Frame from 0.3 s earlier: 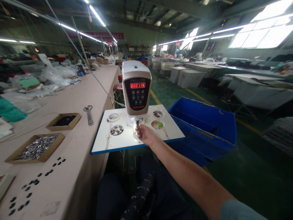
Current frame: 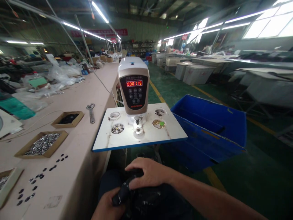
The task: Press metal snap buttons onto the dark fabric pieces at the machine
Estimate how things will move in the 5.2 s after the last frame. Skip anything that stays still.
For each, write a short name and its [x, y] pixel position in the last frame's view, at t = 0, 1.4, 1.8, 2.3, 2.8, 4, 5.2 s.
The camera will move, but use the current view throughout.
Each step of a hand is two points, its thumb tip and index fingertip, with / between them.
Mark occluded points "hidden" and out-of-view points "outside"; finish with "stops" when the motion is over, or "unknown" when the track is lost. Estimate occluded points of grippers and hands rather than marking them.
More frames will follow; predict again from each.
dark printed fabric piece: [144, 197] [140, 148] [139, 147] [139, 147] [137, 148] [139, 145] [139, 144]
left hand: [130, 201]/[127, 201] [139, 131]/[139, 131] [139, 129]/[139, 129] [139, 129]/[138, 128] [138, 128]/[135, 128] [136, 129]/[136, 129] [134, 129]/[136, 128]
right hand: [131, 180]/[126, 168] [140, 128]/[139, 126] [140, 127]/[138, 124] [139, 126]/[138, 126] [137, 125]/[140, 128] [142, 128]/[138, 128] [142, 128]/[139, 126]

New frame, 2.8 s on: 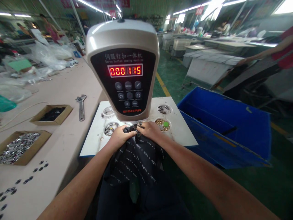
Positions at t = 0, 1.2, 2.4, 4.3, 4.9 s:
dark printed fabric piece: [134, 156] [136, 153] [136, 152] [190, 157] hidden
right hand: [135, 127]/[138, 129] [141, 130]/[136, 130] [141, 131]/[137, 128] [215, 132]/[212, 127] unknown

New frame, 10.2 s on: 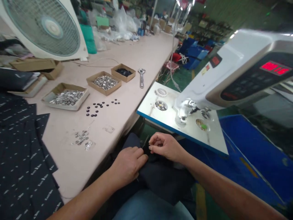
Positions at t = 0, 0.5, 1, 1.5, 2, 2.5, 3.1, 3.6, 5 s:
dark printed fabric piece: [163, 176] [174, 206] [171, 204] [169, 193] [169, 198] [161, 189] stops
black snap button cap: [149, 145] [157, 165] [155, 169] [155, 170] hidden hidden hidden hidden hidden
left hand: [140, 162]/[145, 160] [148, 176]/[152, 174] [148, 173]/[153, 171] [148, 174]/[155, 172] [144, 177]/[150, 173] [150, 176]/[142, 179] [150, 181]/[146, 180] [150, 179]/[146, 179] [148, 177]/[144, 177]
right hand: [149, 149]/[150, 145] [159, 169]/[152, 157] [157, 171]/[147, 159] [158, 170]/[147, 160] [158, 200]/[145, 161] [154, 174]/[143, 160] [156, 174]/[144, 159] [156, 176]/[143, 158] [155, 174]/[143, 157]

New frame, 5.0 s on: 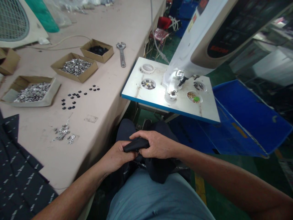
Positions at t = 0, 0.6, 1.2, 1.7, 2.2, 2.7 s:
dark printed fabric piece: [151, 164] [151, 161] [150, 163] [152, 157] [149, 156] [149, 154]
left hand: [136, 157]/[133, 157] [139, 149]/[136, 152] [138, 150]/[134, 152] [138, 157]/[132, 157] [147, 169]/[142, 162] [146, 168]/[143, 160]
right hand: [143, 152]/[130, 139] [142, 149]/[131, 138] [141, 149]/[130, 139] [145, 150]/[135, 139] [77, 138]/[74, 139] [71, 134]/[76, 136]

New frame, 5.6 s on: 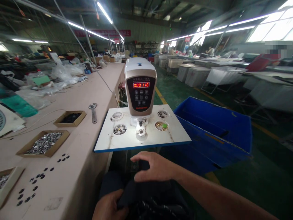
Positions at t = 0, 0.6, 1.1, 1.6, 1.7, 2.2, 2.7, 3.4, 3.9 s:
dark printed fabric piece: [149, 199] [151, 175] [146, 148] [144, 147] [144, 146] [139, 147] [136, 151] stops
left hand: [127, 207]/[127, 207] [144, 150]/[143, 153] [141, 132]/[140, 133] [140, 131]/[140, 132] [140, 131]/[140, 132] [140, 130]/[137, 132] [137, 131]/[135, 131] stops
right hand: [134, 179]/[130, 161] [145, 149]/[145, 150] [142, 130]/[143, 130] [142, 128]/[140, 128] [143, 126]/[140, 127] [141, 126]/[141, 129] [143, 126]/[142, 127] stops

